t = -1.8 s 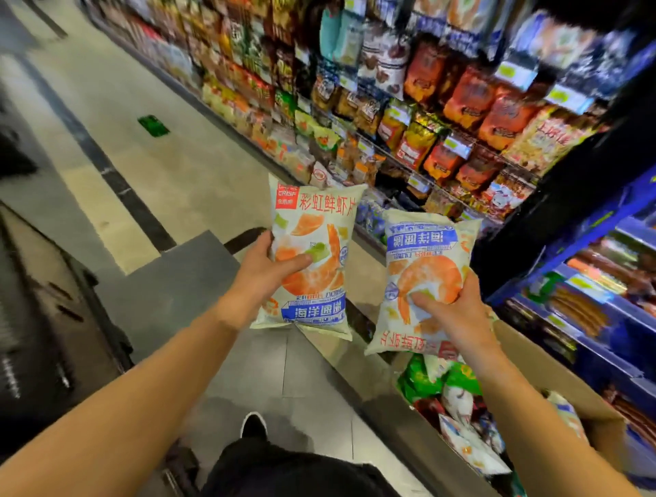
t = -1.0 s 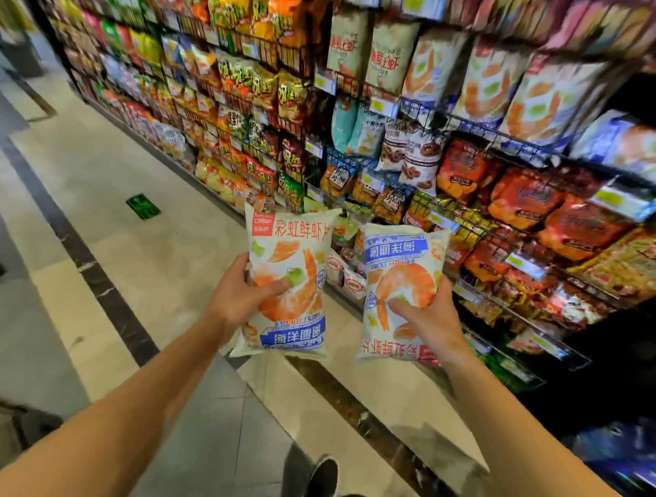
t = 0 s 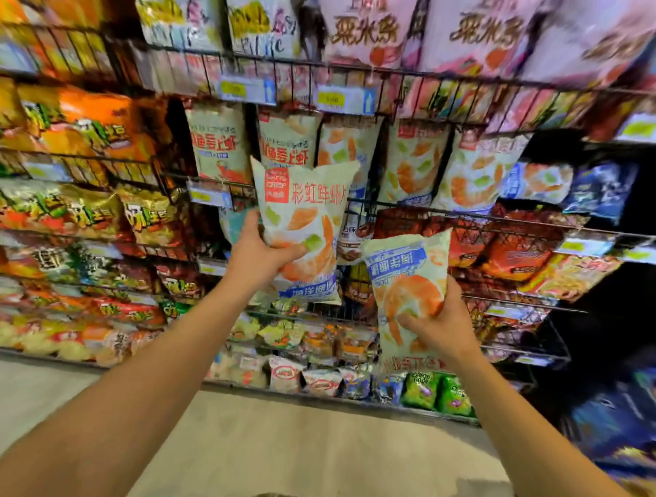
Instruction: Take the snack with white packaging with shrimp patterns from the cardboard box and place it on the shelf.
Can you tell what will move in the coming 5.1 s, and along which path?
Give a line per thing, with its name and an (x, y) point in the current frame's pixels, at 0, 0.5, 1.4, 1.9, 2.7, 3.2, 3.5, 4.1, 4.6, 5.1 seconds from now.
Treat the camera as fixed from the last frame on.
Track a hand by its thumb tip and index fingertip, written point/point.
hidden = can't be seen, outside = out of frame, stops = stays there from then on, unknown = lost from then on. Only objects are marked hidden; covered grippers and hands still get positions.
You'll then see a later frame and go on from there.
white shrimp-pattern chip bag: (302, 231) (337, 128) (344, 158) (355, 160) (346, 157) stops
white shrimp-pattern chip bag: (410, 299) (407, 253) (399, 244) (399, 249) (370, 271) (386, 230) (412, 171) (429, 148) (417, 175) (401, 173)
left hand: (305, 243)/(277, 211) (336, 166)/(308, 121) (335, 179)/(308, 144) (363, 166)/(357, 140) (358, 254)/(352, 241) (336, 241)/(335, 235) (336, 201)/(327, 176) (349, 225)/(345, 198) (346, 226)/(342, 202) (343, 223)/(343, 203)
right hand: (399, 315)/(431, 279) (395, 264)/(425, 229) (388, 256)/(424, 221) (388, 263)/(417, 229) (379, 300)/(398, 240) (412, 233)/(432, 218) (425, 185)/(461, 153) (447, 171)/(484, 113) (432, 194)/(442, 150) (400, 184)/(412, 147)

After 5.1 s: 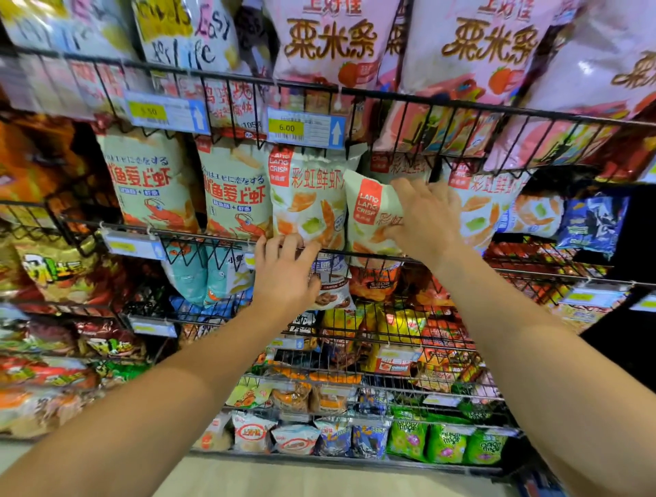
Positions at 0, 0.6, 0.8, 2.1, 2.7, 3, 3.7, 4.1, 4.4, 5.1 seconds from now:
white shrimp-pattern chip bag: (381, 215) (399, 214) (395, 199) hidden hidden hidden hidden hidden hidden hidden
left hand: (310, 276)/(310, 249) (307, 279)/(309, 248) (308, 273)/(311, 245) outside outside outside outside outside outside outside
right hand: (380, 228)/(394, 183) (383, 243)/(385, 205) (372, 227)/(387, 182) outside outside outside outside outside outside outside

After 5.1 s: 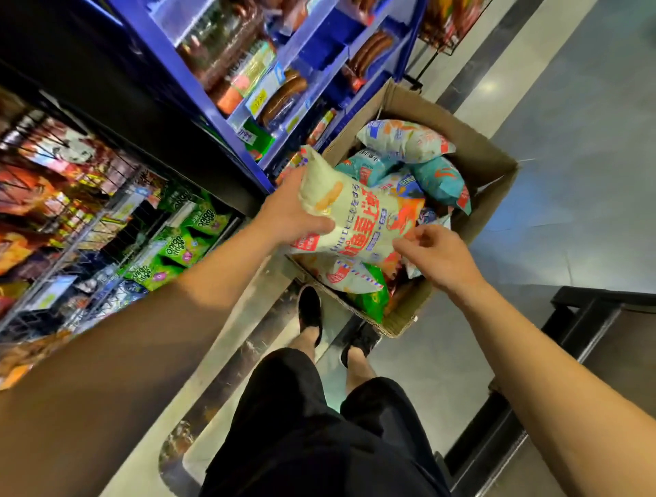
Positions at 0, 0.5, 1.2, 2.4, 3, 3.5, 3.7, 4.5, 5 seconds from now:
pale squid-and-shrimp snack bag with red lettering: (354, 215) (397, 261) (429, 272) (426, 204) outside hidden hidden hidden hidden
pale squid-and-shrimp snack bag with red lettering: (343, 274) (343, 274) (355, 256) (242, 244) outside outside hidden hidden hidden
left hand: (338, 225)/(316, 174) (360, 224)/(355, 176) (338, 255)/(335, 240) (148, 210)/(160, 197) outside unknown
right hand: (387, 239)/(399, 245) (382, 279)/(407, 249) (410, 283)/(440, 280) (397, 240)/(434, 187) outside/(45, 465) outside outside unknown

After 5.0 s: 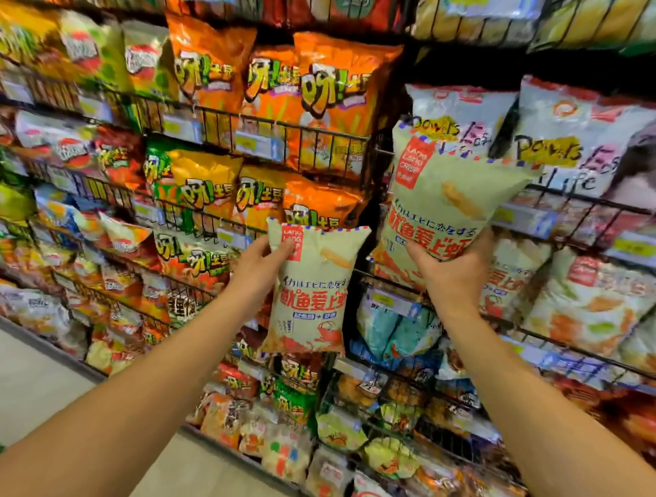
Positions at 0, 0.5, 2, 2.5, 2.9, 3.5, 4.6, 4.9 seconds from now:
pale squid-and-shrimp snack bag with red lettering: (441, 210) (426, 238) (408, 237) stops
pale squid-and-shrimp snack bag with red lettering: (313, 290) (316, 274) (321, 276) (331, 285) (422, 297) (516, 265) (484, 268) (477, 265)
left hand: (290, 238)/(295, 237) (295, 235)/(304, 234) (303, 232)/(312, 233) (315, 237)/(326, 239) (391, 245)/(397, 245) (400, 321)/(401, 288) (385, 315)/(392, 282) (386, 312)/(392, 282)
right hand: (408, 239)/(463, 216) (387, 261)/(433, 241) (385, 259)/(398, 216) (384, 254)/(400, 236) (429, 290)/(475, 266) (507, 277)/(591, 251) (454, 293)/(480, 252) (453, 284)/(480, 244)

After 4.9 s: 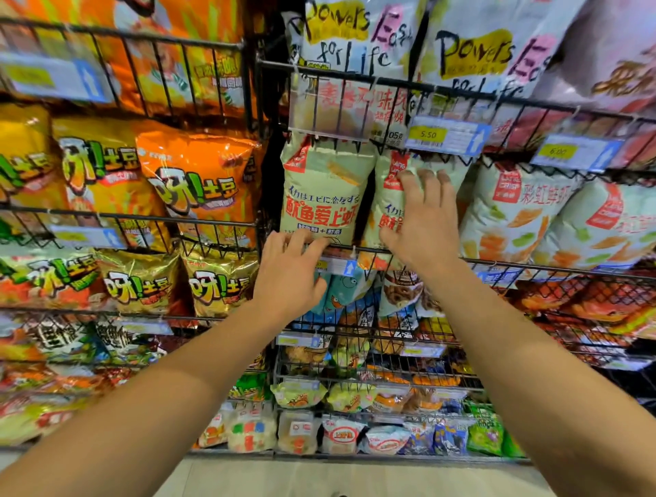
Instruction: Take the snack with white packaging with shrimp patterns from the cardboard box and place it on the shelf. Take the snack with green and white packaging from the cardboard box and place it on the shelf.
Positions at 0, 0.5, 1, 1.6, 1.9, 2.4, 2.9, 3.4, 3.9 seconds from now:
pale squid-and-shrimp snack bag with red lettering: (408, 203) (420, 206) (461, 227) hidden hidden hidden hidden hidden hidden
left hand: (319, 278)/(318, 241) (330, 281)/(327, 242) (562, 419)/(553, 358) outside outside outside outside outside outside
right hand: (385, 228)/(405, 177) (402, 251)/(422, 195) (615, 484)/(624, 416) outside outside outside outside outside outside

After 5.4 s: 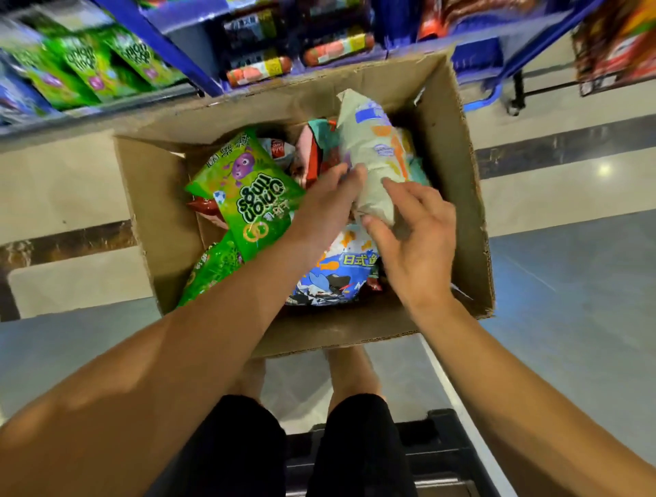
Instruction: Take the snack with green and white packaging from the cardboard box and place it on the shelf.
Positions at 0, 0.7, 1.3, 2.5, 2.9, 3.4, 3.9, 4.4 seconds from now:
white shrimp-pattern chip bag: (371, 154) (312, 189) (310, 174) (351, 209) (341, 208) (333, 217) (332, 183) outside
green onion rings bag: (249, 193) (249, 193) (249, 193) (242, 204) (239, 196) (242, 212) (47, 177) outside
left hand: (371, 171)/(375, 172) (267, 190)/(275, 172) (260, 161)/(257, 137) (239, 208)/(234, 232) (231, 194)/(209, 184) (236, 229)/(253, 168) outside/(8, 177) unknown
right hand: (369, 214)/(384, 183) (315, 225)/(323, 133) (252, 198)/(321, 154) (324, 197)/(354, 188) (314, 199)/(346, 188) (304, 211)/(337, 197) (224, 202)/(317, 166) unknown

